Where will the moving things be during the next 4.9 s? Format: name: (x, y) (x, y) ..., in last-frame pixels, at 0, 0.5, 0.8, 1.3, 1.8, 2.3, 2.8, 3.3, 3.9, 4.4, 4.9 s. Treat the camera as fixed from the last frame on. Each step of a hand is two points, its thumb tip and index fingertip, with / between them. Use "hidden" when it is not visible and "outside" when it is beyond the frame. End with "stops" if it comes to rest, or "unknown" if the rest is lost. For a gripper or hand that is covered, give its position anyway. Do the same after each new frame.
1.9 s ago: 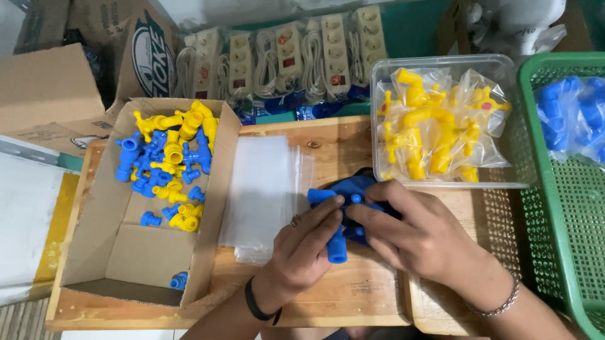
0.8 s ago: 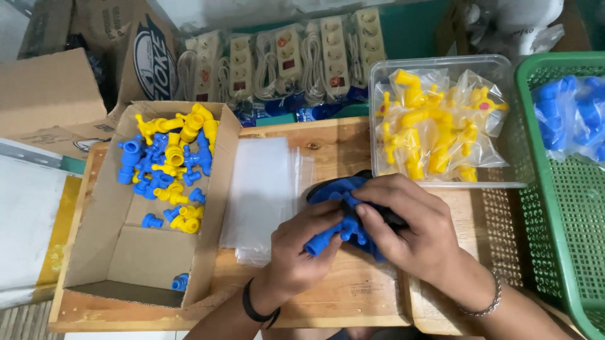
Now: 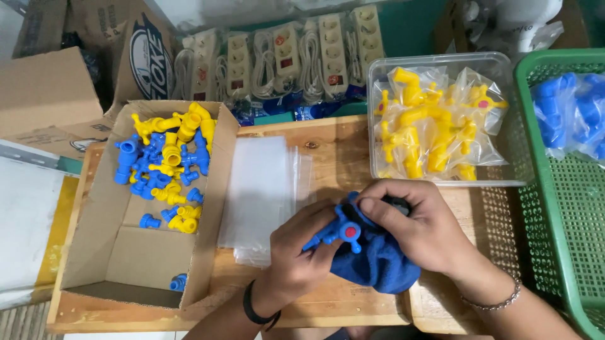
blue plastic faucet with red-dot handle: (340, 227) (329, 216) (333, 218) (318, 203) (312, 197) (324, 192) (324, 199) (318, 206) (316, 206) (319, 205) (326, 210)
blue cloth with black trim: (378, 253) (364, 223) (368, 232) (358, 191) (361, 190) (356, 185) (354, 188) (348, 188) (347, 239) (359, 192) (349, 190)
left hand: (346, 229)/(342, 211) (335, 226)/(331, 209) (339, 229)/(332, 213) (324, 212)/(321, 185) (306, 202)/(312, 184) (315, 207)/(332, 183) (327, 215)/(329, 192) (323, 215)/(322, 191) (327, 213)/(317, 203) (331, 221)/(320, 186) (330, 225)/(317, 200)
right hand: (362, 202)/(359, 213) (355, 215)/(352, 197) (370, 188)/(360, 190) (341, 225)/(340, 208) (318, 238)/(324, 210) (339, 214)/(341, 199) (353, 204)/(353, 184) (355, 205)/(348, 181) (342, 224)/(332, 195) (341, 223)/(341, 198) (355, 207)/(354, 186)

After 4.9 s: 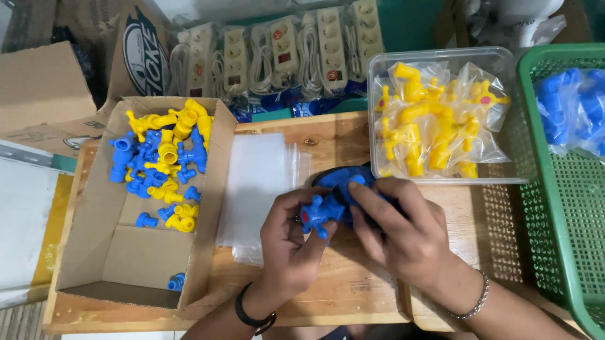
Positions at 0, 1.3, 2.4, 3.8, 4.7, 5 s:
blue plastic faucet with red-dot handle: (326, 209) (327, 204) (323, 201) (319, 196) (330, 198) (338, 198)
blue cloth with black trim: (350, 189) (358, 189) (361, 193) (358, 188) (358, 201) (357, 188)
left hand: (331, 223)/(317, 199) (317, 213)/(321, 197) (301, 205)/(319, 194) (318, 217)/(308, 186) (321, 207)/(325, 183) (329, 211)/(343, 194)
right hand: (356, 205)/(355, 184) (344, 224)/(350, 211) (330, 244)/(328, 224) (350, 214)/(352, 200) (362, 216)/(360, 198) (354, 212)/(353, 191)

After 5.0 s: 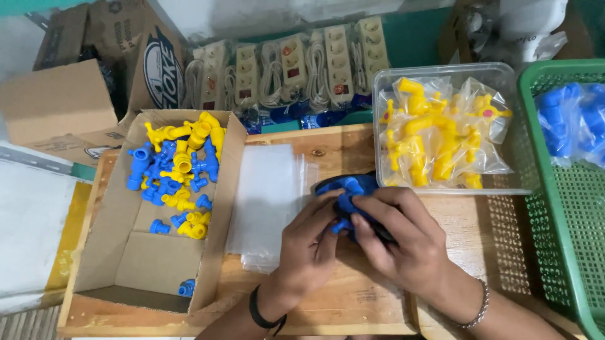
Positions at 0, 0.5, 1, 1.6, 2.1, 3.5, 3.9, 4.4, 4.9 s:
blue plastic faucet with red-dot handle: (344, 206) (337, 218) (334, 215) (331, 225) (331, 223) (329, 217) (332, 215) stops
blue cloth with black trim: (362, 196) (358, 192) (362, 196) (356, 197) (356, 193) (363, 199) (362, 200) (365, 239) (364, 227)
left hand: (335, 218)/(349, 203) (336, 227)/(345, 204) (323, 232)/(337, 211) (340, 226)/(338, 217) (333, 226)/(339, 211) (332, 230)/(323, 199) (338, 227)/(331, 202) stops
right hand: (359, 219)/(358, 199) (354, 225)/(354, 205) (347, 245)/(344, 228) (358, 224)/(353, 204) (354, 230)/(351, 212) (350, 239)/(354, 219) (353, 231)/(358, 212) (365, 211)/(364, 205) (364, 223)/(362, 216)

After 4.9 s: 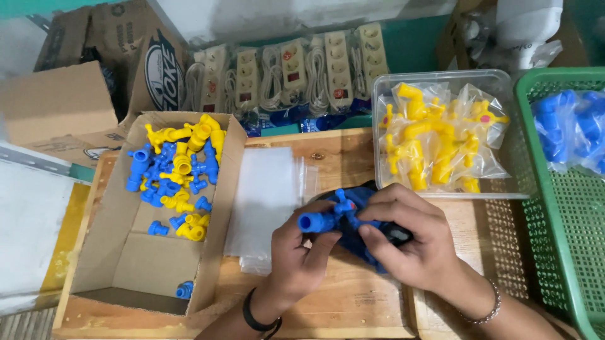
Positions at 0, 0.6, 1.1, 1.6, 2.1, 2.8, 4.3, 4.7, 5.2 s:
blue plastic faucet with red-dot handle: (334, 216) (348, 218) (342, 224) (342, 220) (323, 206) (315, 208) (338, 217) (344, 217) (332, 211)
blue cloth with black trim: (363, 229) (366, 226) (356, 207) (360, 218) (358, 250) (358, 250) (356, 214) (359, 203) (358, 210)
left hand: (337, 229)/(334, 207) (347, 234)/(346, 215) (339, 228)/(341, 213) (347, 234)/(346, 215) (323, 216)/(334, 206) (324, 215)/(319, 219) (338, 226)/(341, 204) (344, 230)/(344, 209) (338, 222)/(340, 211)
right hand: (363, 226)/(361, 219) (371, 217)/(363, 204) (363, 235)/(355, 212) (370, 224)/(358, 211) (361, 214)/(371, 215) (351, 233)/(361, 204) (363, 226)/(362, 216) (369, 237)/(365, 218) (374, 214)/(374, 204)

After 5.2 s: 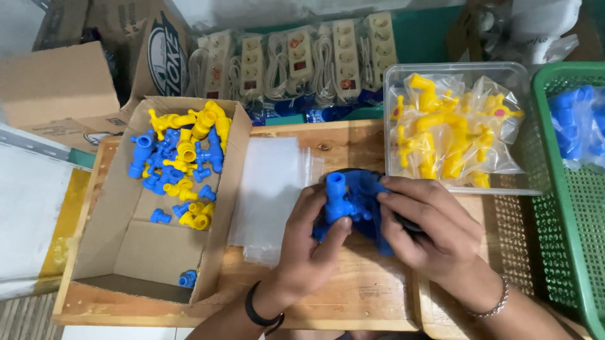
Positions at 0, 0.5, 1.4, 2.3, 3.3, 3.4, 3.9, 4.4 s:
blue plastic faucet with red-dot handle: (339, 204) (329, 200) (337, 214) (342, 216) (332, 213) (330, 209) stops
blue cloth with black trim: (368, 203) (364, 193) (364, 197) (368, 198) (356, 186) (358, 192) (363, 196) (371, 199)
left hand: (346, 215)/(347, 204) (337, 214)/(333, 204) (348, 227)/(346, 218) (346, 222)/(338, 200) (348, 227)/(336, 217) (345, 222)/(325, 232) (341, 223)/(331, 204) (335, 220)/(327, 206)
right hand: (384, 208)/(384, 197) (367, 237)/(358, 225) (377, 218)/(373, 200) (377, 222)/(368, 202) (362, 234)/(364, 215) (370, 238)/(357, 211) (359, 235)/(364, 207) (358, 228)/(363, 201)

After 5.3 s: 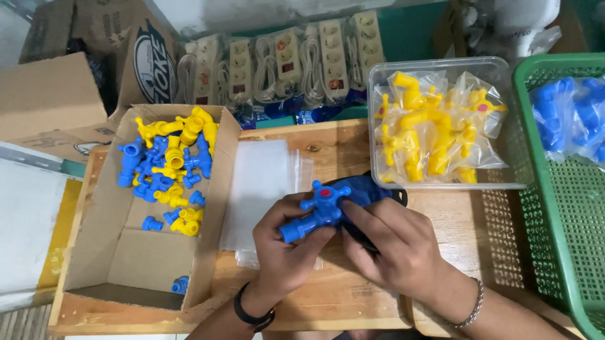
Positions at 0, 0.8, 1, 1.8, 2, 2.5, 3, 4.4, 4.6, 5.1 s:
blue plastic faucet with red-dot handle: (319, 212) (301, 202) (316, 207) (330, 212) (327, 215) (335, 208) (329, 209) (324, 204) (325, 209) (328, 208)
blue cloth with black trim: (363, 197) (357, 196) (359, 196) (354, 191) (358, 193) (363, 204) (362, 214) (355, 195) (353, 192) (355, 189)
left hand: (328, 231)/(311, 212) (307, 214)/(293, 207) (319, 224)/(309, 210) (330, 225)/(318, 211) (328, 224)/(323, 206) (332, 224)/(336, 209) (321, 221)/(328, 211) (318, 213)/(321, 195) stops
right hand: (347, 230)/(347, 204) (339, 235)/(341, 214) (341, 235)/(341, 210) (365, 210)/(367, 186) (356, 228)/(356, 200) (362, 221)/(356, 202) (357, 225)/(346, 207) (346, 232)/(336, 212) (354, 225)/(346, 202) (354, 218)/(351, 195)

